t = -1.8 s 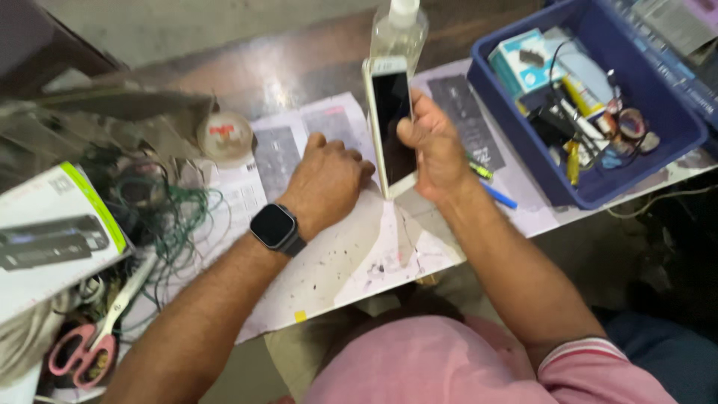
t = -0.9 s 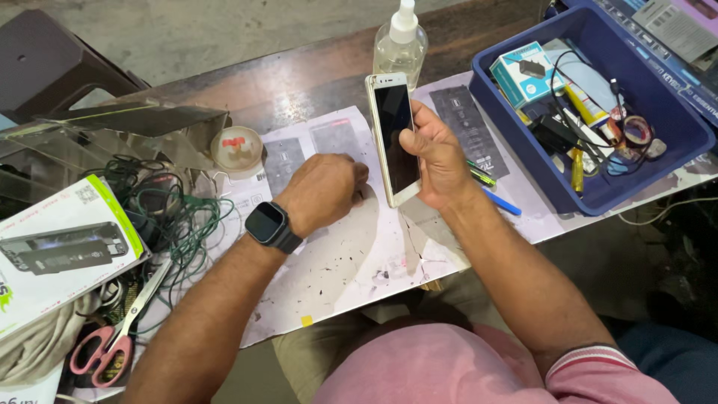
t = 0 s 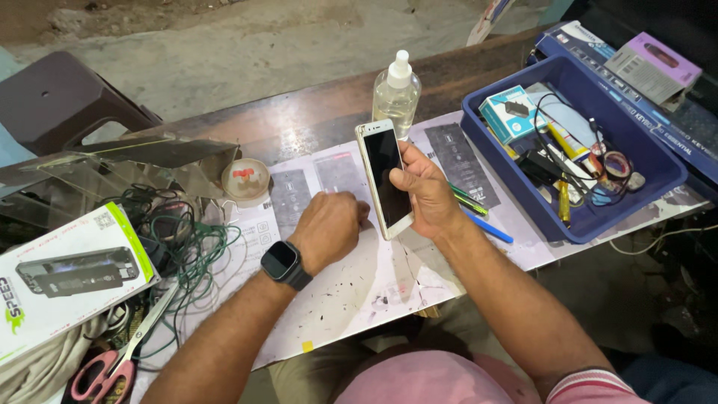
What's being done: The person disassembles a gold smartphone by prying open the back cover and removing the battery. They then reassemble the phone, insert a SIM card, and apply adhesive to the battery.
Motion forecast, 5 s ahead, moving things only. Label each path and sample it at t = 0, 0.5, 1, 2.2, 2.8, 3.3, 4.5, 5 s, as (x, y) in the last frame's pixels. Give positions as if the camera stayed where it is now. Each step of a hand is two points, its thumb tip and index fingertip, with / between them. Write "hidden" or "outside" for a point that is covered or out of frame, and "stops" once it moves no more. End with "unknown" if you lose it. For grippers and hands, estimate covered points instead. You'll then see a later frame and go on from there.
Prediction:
smartphone body with screen: (385, 178) (394, 194) (406, 198) (379, 212) (385, 215) (379, 218) (373, 241) (372, 243)
small SIM card tray: hidden (338, 219) (337, 227) (314, 217) (301, 223) hidden hidden hidden
left hand: (362, 221)/(361, 221) (337, 216)/(330, 219) (334, 223)/(328, 220) (312, 216)/(310, 213) (297, 219)/(298, 215) (301, 208)/(296, 197) (335, 240)/(317, 228) (332, 235)/(313, 234)
right hand: (393, 172)/(380, 144) (400, 163)/(366, 156) (393, 159)/(348, 175) (377, 164)/(344, 175) (380, 166)/(345, 179) (375, 173)/(343, 184) (358, 209)/(333, 216) (353, 210)/(326, 218)

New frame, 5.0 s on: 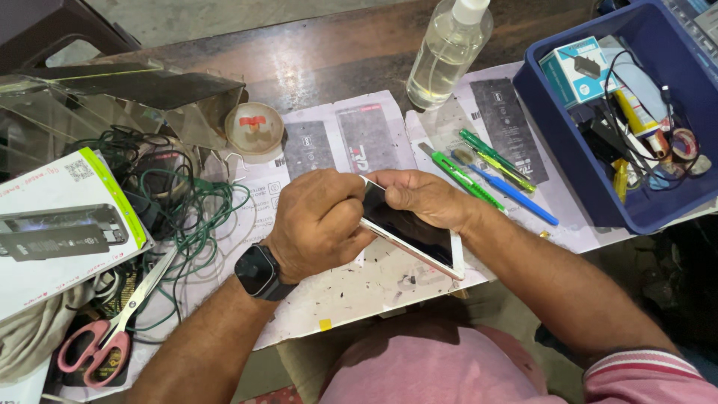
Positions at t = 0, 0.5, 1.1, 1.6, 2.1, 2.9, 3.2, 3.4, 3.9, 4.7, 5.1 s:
smartphone body with screen: (411, 228) (402, 229) (401, 210) (410, 187) (408, 199) (395, 193) (399, 187) (400, 196) (401, 200) (402, 199) (402, 194)
left hand: (368, 217)/(349, 217) (372, 212)/(346, 209) (380, 208)/(357, 178) (440, 275)/(419, 130) (429, 263)/(418, 149) (392, 201)/(384, 134) (383, 203)/(382, 141) (378, 198)/(385, 157) (376, 205)/(386, 170) (362, 205)/(382, 173) (362, 197)/(378, 170)
right hand: (390, 187)/(352, 191) (384, 184)/(352, 189) (391, 163)/(369, 188) (408, 139)/(384, 135) (418, 191)/(384, 151) (396, 229)/(385, 129) (394, 229)/(401, 121) (395, 234)/(402, 133) (396, 231)/(409, 142) (401, 226)/(414, 149) (389, 224)/(420, 146)

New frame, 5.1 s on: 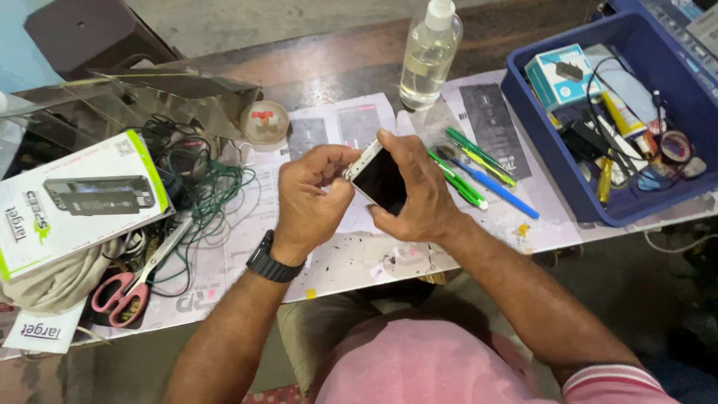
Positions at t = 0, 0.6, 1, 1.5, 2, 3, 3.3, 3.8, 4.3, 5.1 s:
smartphone body with screen: (378, 178) (379, 176) (381, 169) (404, 155) (409, 150) (404, 151) (393, 177) (391, 182) (387, 176) (391, 182)
left hand: (344, 180)/(358, 157) (350, 173)/(360, 153) (353, 160)/(365, 141) (398, 207)/(403, 172) (390, 208)/(398, 179) (391, 206)/(393, 188) (385, 157)/(381, 117) (375, 155)/(384, 127) (377, 165)/(374, 119) (392, 207)/(381, 140)
right hand: (371, 208)/(385, 132) (370, 202)/(389, 127) (376, 196)/(397, 113) (400, 154)/(418, 97) (393, 162)/(433, 97) (384, 174)/(426, 106) (386, 196)/(391, 119) (389, 188)/(380, 124) (383, 197)/(380, 125) (395, 184)/(374, 148)

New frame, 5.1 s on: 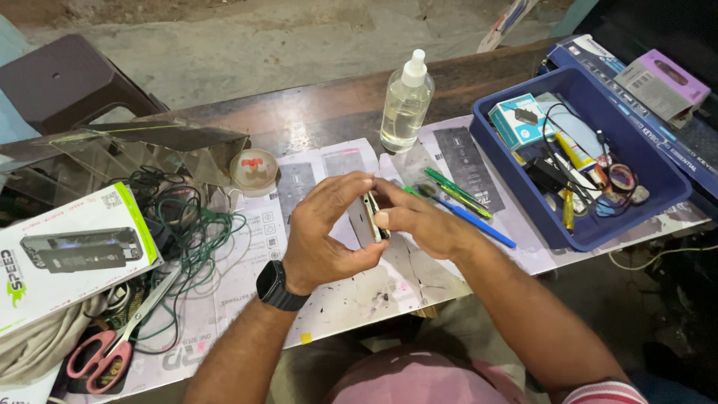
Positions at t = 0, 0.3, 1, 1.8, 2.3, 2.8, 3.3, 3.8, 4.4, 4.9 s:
smartphone body with screen: (378, 217) (380, 229) (378, 205) (377, 193) (387, 204) (389, 208) (390, 203) (345, 191) (359, 186) (359, 185)
gold phone back cover: (365, 220) (369, 231) (369, 209) (352, 201) (366, 212) (375, 212) (373, 208) (333, 197) (348, 193) (350, 194)
left hand: (381, 241)/(369, 180) (385, 252)/(373, 196) (366, 223)/(360, 162) (346, 216)/(358, 173) (382, 250)/(368, 171) (381, 241)/(372, 169) (390, 238)/(368, 161) (347, 190)/(333, 145) (364, 208)/(339, 147) (368, 216)/(338, 150)
right hand: (382, 218)/(357, 183) (382, 233)/(352, 196) (371, 245)/(368, 167) (367, 234)/(372, 156) (394, 228)/(361, 168) (393, 223)/(359, 174) (402, 208)/(355, 180) (359, 245)/(356, 167) (364, 234)/(359, 160) (366, 235)/(364, 163)

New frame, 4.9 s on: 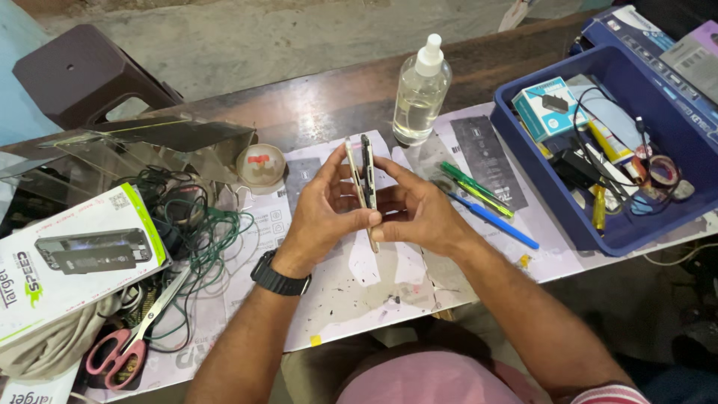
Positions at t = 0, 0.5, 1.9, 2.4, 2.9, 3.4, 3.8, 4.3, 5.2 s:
smartphone body with screen: (369, 185) (371, 180) (375, 174) (388, 203) (384, 217) stops
gold phone back cover: (360, 193) (355, 189) (329, 191) (293, 177) (321, 189) (331, 186) (319, 207) (367, 212) (367, 212)
black phone battery: hidden hidden (342, 205) (314, 184) (347, 200) (363, 198) (422, 172) (422, 178) (395, 190)
left hand: (378, 217)/(348, 146) (377, 214)/(346, 142) (327, 179)/(350, 170) (292, 169)/(315, 146) (326, 188)/(347, 155) (314, 159)/(334, 159) (301, 178)/(293, 166) (389, 216)/(392, 191) (382, 193)/(392, 190)
right hand: (377, 237)/(375, 160) (379, 230)/(375, 157) (390, 214)/(377, 155) (409, 213)/(387, 193) (398, 216)/(422, 203) (388, 201)/(387, 205) (449, 191)/(441, 192) (445, 202)/(448, 196) (410, 207)/(408, 203)

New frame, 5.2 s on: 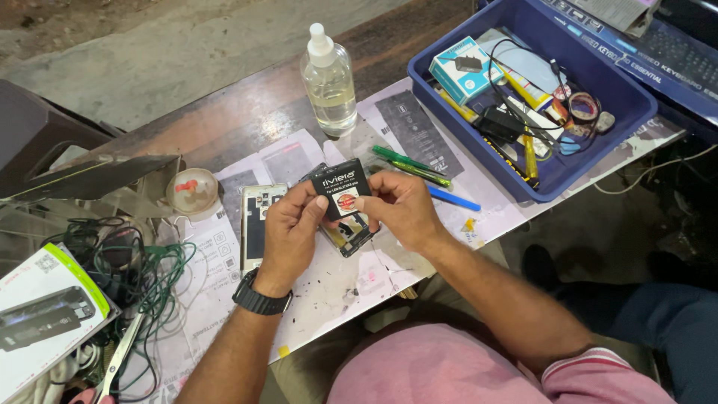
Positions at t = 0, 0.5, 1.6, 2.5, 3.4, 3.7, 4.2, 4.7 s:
gold phone back cover: (263, 228) (263, 228) (236, 239) (209, 228) (194, 231) (196, 227) (184, 223) (200, 212)
black phone battery: (342, 190) (378, 172) (391, 247) stops
left hand: (325, 197)/(336, 191) (294, 199)/(285, 176) (294, 245)/(248, 230) (269, 239)/(227, 218) (245, 228)/(248, 220) (259, 231)/(257, 219) (251, 229)/(247, 218) (247, 230)/(241, 212)
right hand: (359, 204)/(357, 200) (399, 184)/(392, 177) (422, 238)/(422, 219) (378, 241)/(384, 232) (369, 262)/(364, 245) (329, 269)/(320, 254) (351, 243)/(342, 235) (377, 289)/(365, 268)

